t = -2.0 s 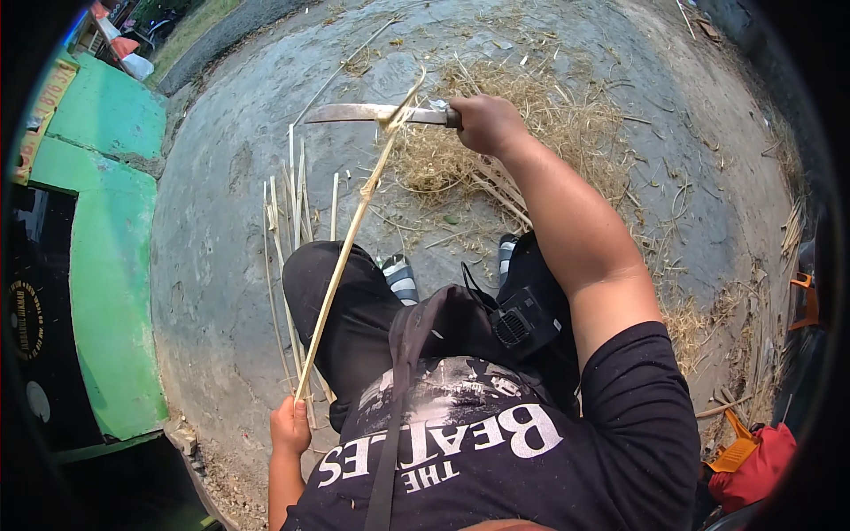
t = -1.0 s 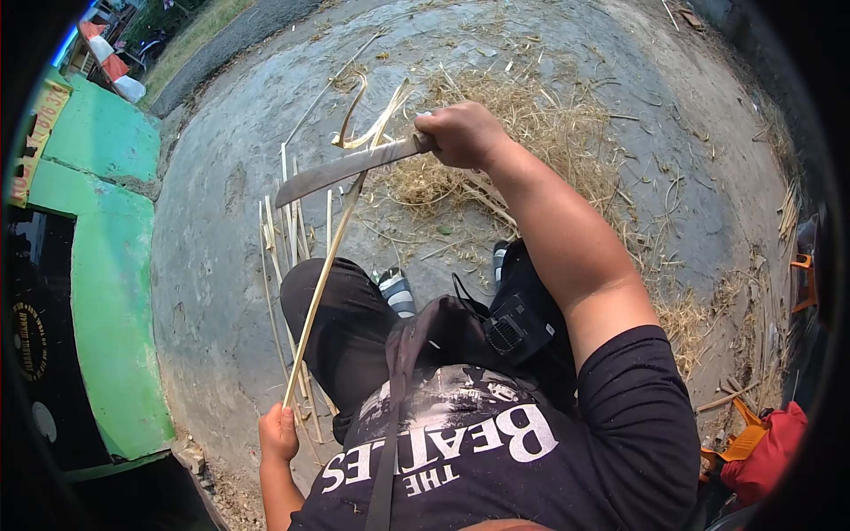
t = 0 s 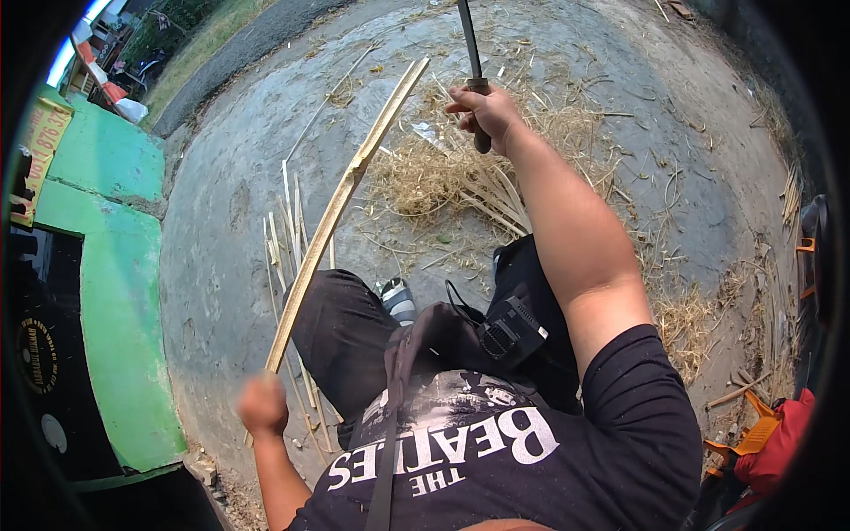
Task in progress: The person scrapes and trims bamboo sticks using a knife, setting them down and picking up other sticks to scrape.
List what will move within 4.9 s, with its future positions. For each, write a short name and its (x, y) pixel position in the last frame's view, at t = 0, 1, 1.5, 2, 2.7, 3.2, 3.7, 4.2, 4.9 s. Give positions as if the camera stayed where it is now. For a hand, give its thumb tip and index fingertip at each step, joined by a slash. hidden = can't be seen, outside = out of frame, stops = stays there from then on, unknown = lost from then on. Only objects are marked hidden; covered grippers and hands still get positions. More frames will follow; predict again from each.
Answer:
long knife with wooden handle: (474, 58) (440, 47) (406, 43) (426, 37) (372, 59) (312, 174) (313, 204) (325, 134) (343, 191)
long flat bamboo stick: (325, 228) (230, 92) (319, 75) (387, 84) (375, 97) (312, 158) (298, 198) (337, 219) (345, 250)
left hand: (277, 379)/(263, 392) (239, 172)/(247, 196) (332, 137)/(358, 158) (405, 173)/(409, 197) (262, 136)/(199, 114) (162, 192)/(158, 120) (205, 230)/(200, 212) (285, 359)/(278, 375) (330, 385)/(326, 402)
right hand: (450, 93)/(458, 95) (424, 106)/(435, 109) (400, 122)/(400, 112) (401, 119)/(402, 109) (411, 138)/(408, 126) (396, 176)/(398, 167) (403, 188)/(400, 180) (413, 129)/(416, 122) (415, 189)/(418, 180)

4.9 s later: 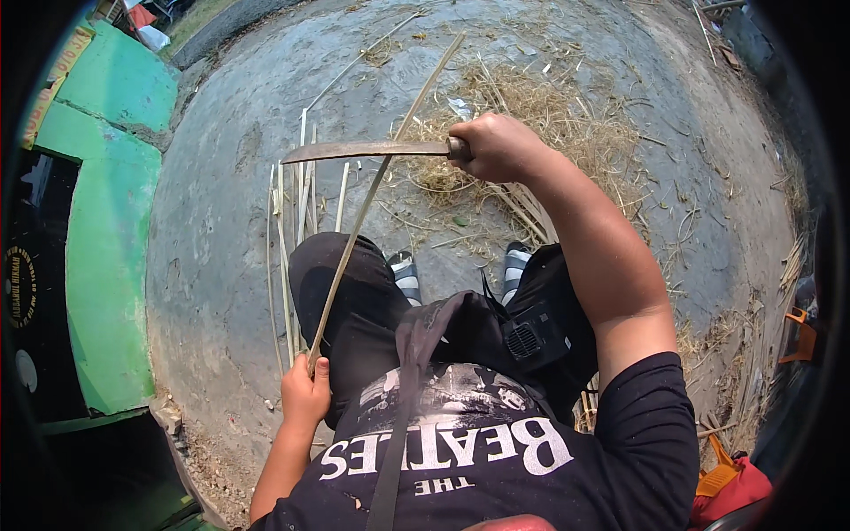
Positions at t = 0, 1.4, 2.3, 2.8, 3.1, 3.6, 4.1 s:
long knife with wooden handle: (379, 149) (351, 174) (459, 56) (385, 136) (356, 205) (349, 182) (360, 165)
long flat bamboo stick: (363, 212) (349, 204) (369, 208) (368, 207) (368, 213) (360, 203) (352, 191)
right hand: (457, 164)/(462, 155) (425, 172)/(428, 167) (486, 104)/(487, 104) (462, 150)/(458, 143) (438, 175)/(437, 170) (433, 159)/(437, 155) (437, 163)/(437, 158)

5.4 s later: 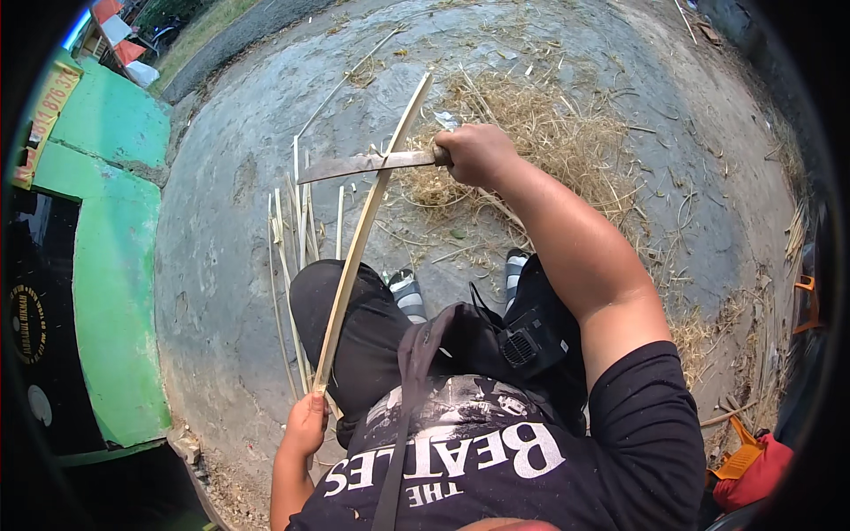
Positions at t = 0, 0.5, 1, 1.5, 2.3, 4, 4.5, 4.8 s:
long knife with wooden handle: (379, 162) (368, 177) (344, 191) (359, 169) (415, 101) (353, 186) (405, 104) (346, 247)
left hand: (314, 393)/(323, 414) (314, 403)/(322, 422) (307, 404)/(316, 423) (307, 409)/(317, 430) (306, 416)/(311, 434) (335, 384)/(332, 397) (340, 381)/(336, 395) (338, 385)/(332, 400)
right hand: (448, 162)/(444, 158) (446, 181)/(441, 175) (431, 178)/(429, 173) (442, 168)/(440, 164) (471, 129)/(469, 125) (440, 180)/(433, 175) (463, 144)/(462, 142) (422, 214)/(418, 210)

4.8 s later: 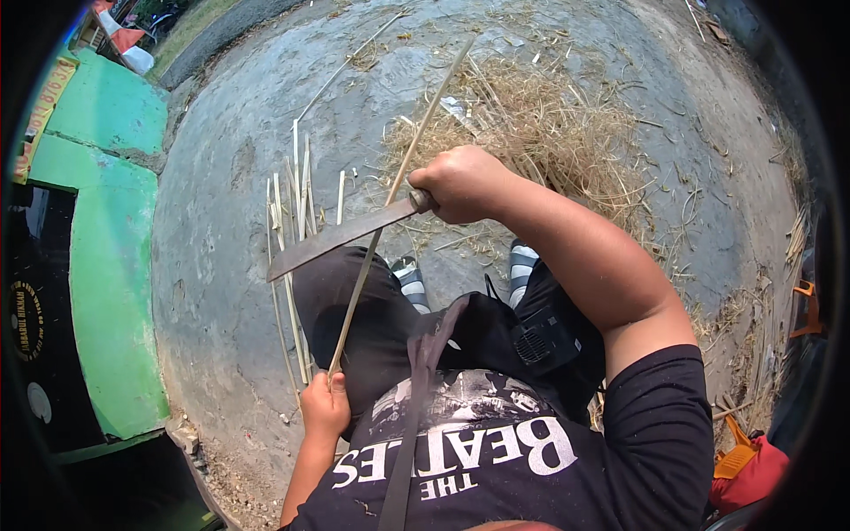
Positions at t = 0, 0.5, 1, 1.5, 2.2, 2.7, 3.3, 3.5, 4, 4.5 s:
long knife with wooden handle: (355, 228) (359, 158) (407, 95) (352, 195) (347, 244) (337, 214) (353, 172) (344, 147) (337, 150) (328, 182)
long flat bamboo stick: (381, 226) (367, 211) (376, 210) (363, 206) (361, 210) (371, 215) (365, 183) (367, 161) (375, 137) (381, 131)
left hand: (342, 372)/(333, 386) (339, 367)/(334, 383) (338, 365)/(333, 382) (324, 357)/(331, 379) (321, 359)/(331, 387) (324, 368)/(333, 391) (320, 346)/(333, 371) (320, 320)/(335, 346) (382, 232)/(366, 252) (388, 228)/(362, 243)
right hand: (435, 197)/(431, 193) (449, 168)/(446, 161) (471, 139)/(466, 134) (435, 185)/(432, 182) (423, 205)/(420, 197) (424, 173)/(419, 169) (444, 156)/(445, 148) (443, 144)/(442, 134) (436, 143)/(436, 137) (427, 142)/(430, 136)

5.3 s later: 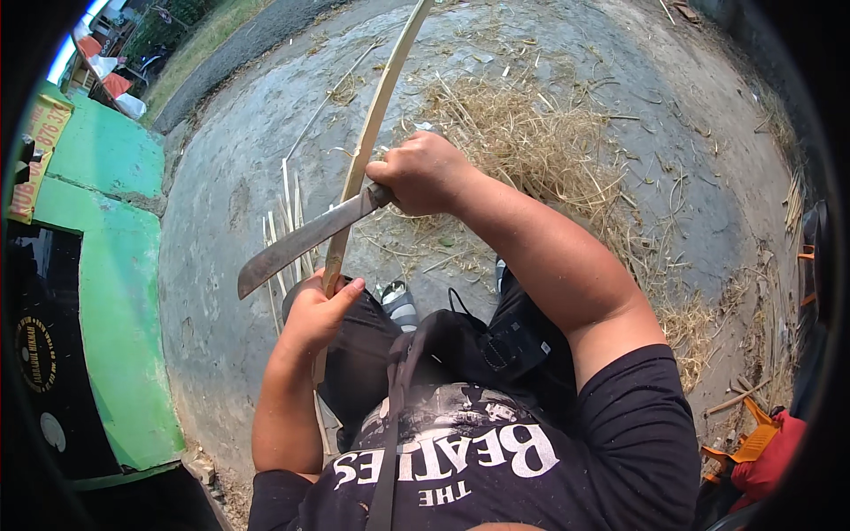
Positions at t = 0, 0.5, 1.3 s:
long knife with wooden handle: (319, 230) (322, 166) (308, 209)
left hand: (361, 281)/(342, 295) (351, 290)/(335, 306) (349, 300)/(324, 312)
right hand: (390, 186)/(391, 178) (408, 156)/(409, 151) (387, 175)/(391, 172)

